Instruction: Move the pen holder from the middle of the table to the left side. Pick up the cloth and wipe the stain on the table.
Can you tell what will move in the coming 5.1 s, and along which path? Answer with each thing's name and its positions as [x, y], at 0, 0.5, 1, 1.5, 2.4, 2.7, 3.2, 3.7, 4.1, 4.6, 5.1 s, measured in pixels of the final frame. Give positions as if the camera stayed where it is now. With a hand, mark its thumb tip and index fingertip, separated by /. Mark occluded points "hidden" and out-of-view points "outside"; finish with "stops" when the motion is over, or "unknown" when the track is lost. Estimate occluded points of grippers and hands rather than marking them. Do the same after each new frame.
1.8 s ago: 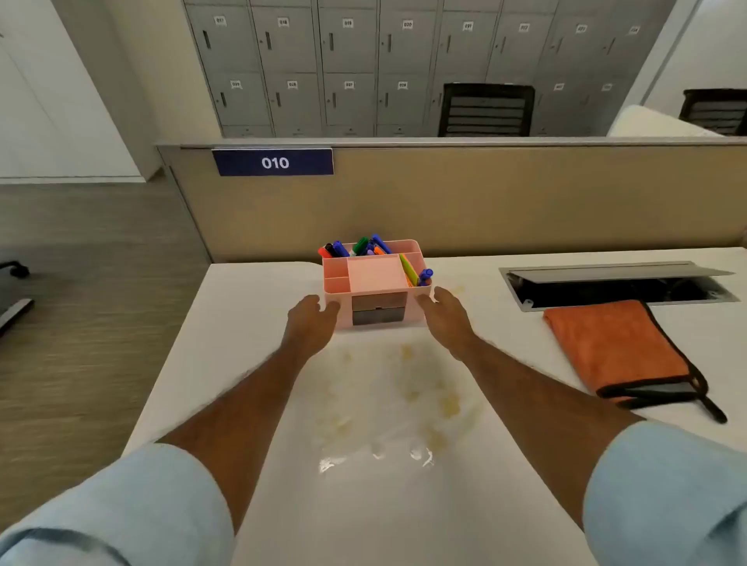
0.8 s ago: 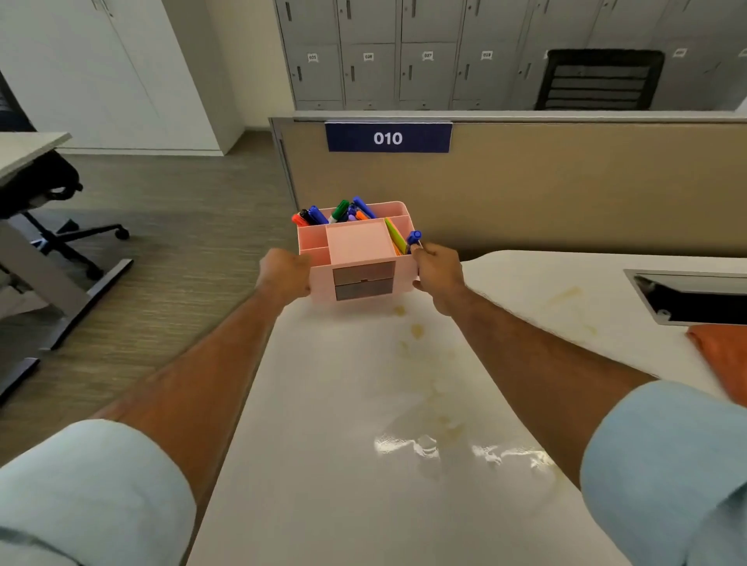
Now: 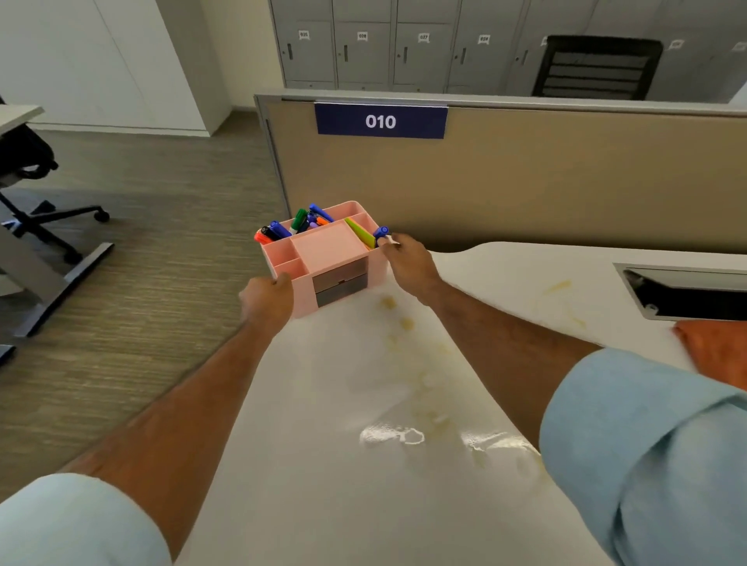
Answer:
orange cloth with black trim: [717, 350] [717, 350] [717, 350] outside outside outside [591, 457] [528, 436] [595, 444] [559, 455] [472, 498]
left hand: [279, 276]/[285, 289] [404, 317]/[402, 324] [620, 354]/[610, 361] outside [640, 285]/[638, 292] [543, 347]/[543, 330] [454, 457]/[442, 426] [345, 463]/[342, 428] [341, 419]/[323, 378] [327, 417]/[318, 377] [315, 416]/[307, 378]
right hand: [383, 239]/[387, 240] [581, 319]/[580, 312] outside outside [739, 351]/[719, 340] [651, 374]/[634, 341] [557, 419]/[594, 367] [433, 409]/[462, 361] [503, 398]/[515, 370] [488, 415]/[485, 386] [421, 488]/[405, 448]

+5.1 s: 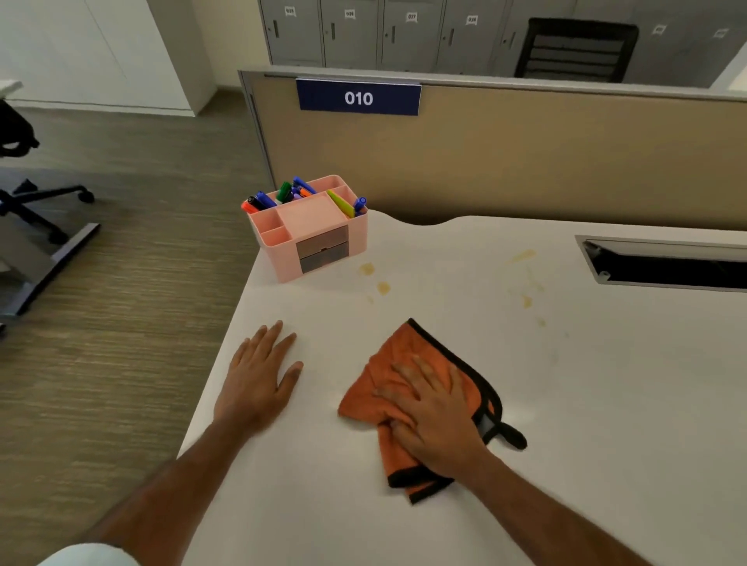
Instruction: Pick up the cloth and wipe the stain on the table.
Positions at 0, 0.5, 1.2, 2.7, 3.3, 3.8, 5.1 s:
orange cloth with black trim: [420, 406] [441, 350] [485, 439] [571, 352] [572, 328] [568, 329] [540, 301]
left hand: [296, 362]/[290, 333] [298, 365]/[291, 335] [344, 347]/[333, 328] [352, 343]/[338, 320] [353, 345]/[337, 320] [376, 340]/[363, 316] [380, 337]/[364, 317]
right hand: [389, 420]/[376, 389] [403, 354]/[406, 327] [444, 451]/[438, 410] [525, 336]/[540, 314] [531, 312]/[544, 294] [532, 320]/[535, 299] [516, 308]/[520, 280]

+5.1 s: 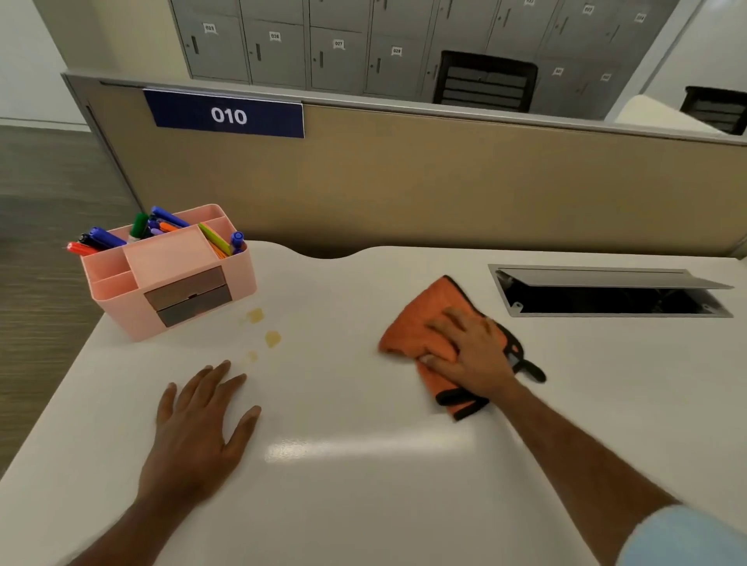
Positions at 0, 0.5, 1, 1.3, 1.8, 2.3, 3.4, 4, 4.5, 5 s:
orange cloth with black trim: [449, 344] [361, 306] [422, 305] [336, 362] [322, 326] [296, 370] [247, 451] [193, 449] [208, 408] [278, 477]
left hand: [253, 410]/[242, 381] [251, 409]/[241, 380] [249, 407]/[243, 377] [244, 410]/[241, 377] [171, 394]/[167, 370] [159, 408]/[164, 381] [84, 427]/[98, 396] [62, 458]/[82, 420] [57, 456]/[79, 412] [85, 470]/[107, 426]
right hand: [423, 354]/[430, 319] [329, 318]/[335, 285] [387, 305]/[395, 281] [312, 370]/[303, 349] [277, 327]/[302, 286] [266, 374]/[274, 314] [218, 469]/[205, 414] [158, 475]/[148, 415] [151, 424]/[179, 361] [234, 495]/[248, 426]

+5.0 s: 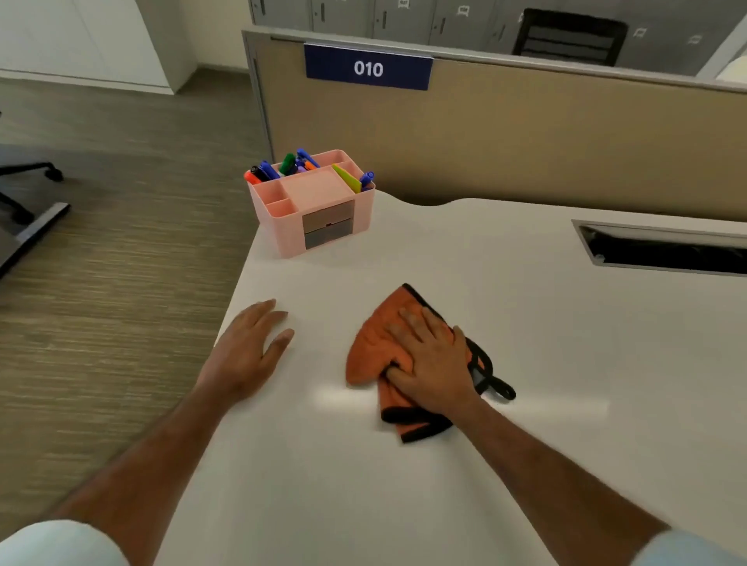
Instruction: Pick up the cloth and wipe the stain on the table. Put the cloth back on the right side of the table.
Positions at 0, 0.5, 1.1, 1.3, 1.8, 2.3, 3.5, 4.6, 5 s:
orange cloth with black trim: [416, 361] [363, 482] [465, 423] [461, 422] [450, 409] [461, 404] [663, 310] [672, 305] [672, 305]
left hand: [288, 333]/[284, 313] [312, 336]/[305, 319] [449, 386]/[406, 352] [443, 402]/[419, 383] [439, 383]/[413, 324] [441, 375]/[435, 355] [672, 310]/[632, 264] [487, 287]/[468, 285] [299, 226]/[295, 249]
right hand: [386, 367]/[387, 323] [342, 512]/[330, 444] [460, 409]/[472, 377] [507, 400]/[517, 368] [505, 391]/[515, 348] [539, 397]/[538, 386] [730, 300]/[733, 290] [610, 278]/[607, 283] [458, 238]/[459, 247]

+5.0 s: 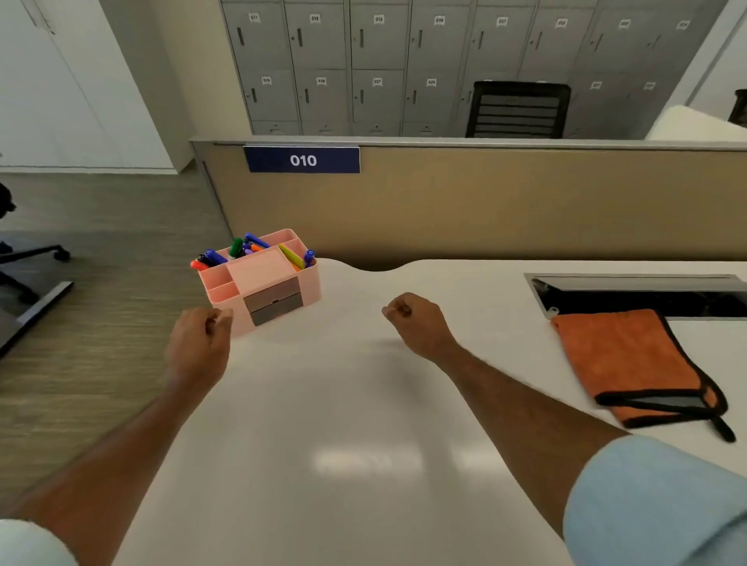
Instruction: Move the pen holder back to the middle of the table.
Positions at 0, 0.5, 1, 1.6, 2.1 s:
pink pen holder with pens: [261, 282] [261, 282] [273, 282] [383, 280] [388, 283]
left hand: [225, 312]/[222, 335] [216, 291]/[214, 305] [223, 298]/[221, 287] [342, 275]/[341, 272] [344, 282]/[341, 273]
right hand: [386, 309]/[391, 317] [317, 261]/[330, 263] [312, 265]/[316, 268] [436, 276]/[435, 277] [442, 279]/[444, 285]

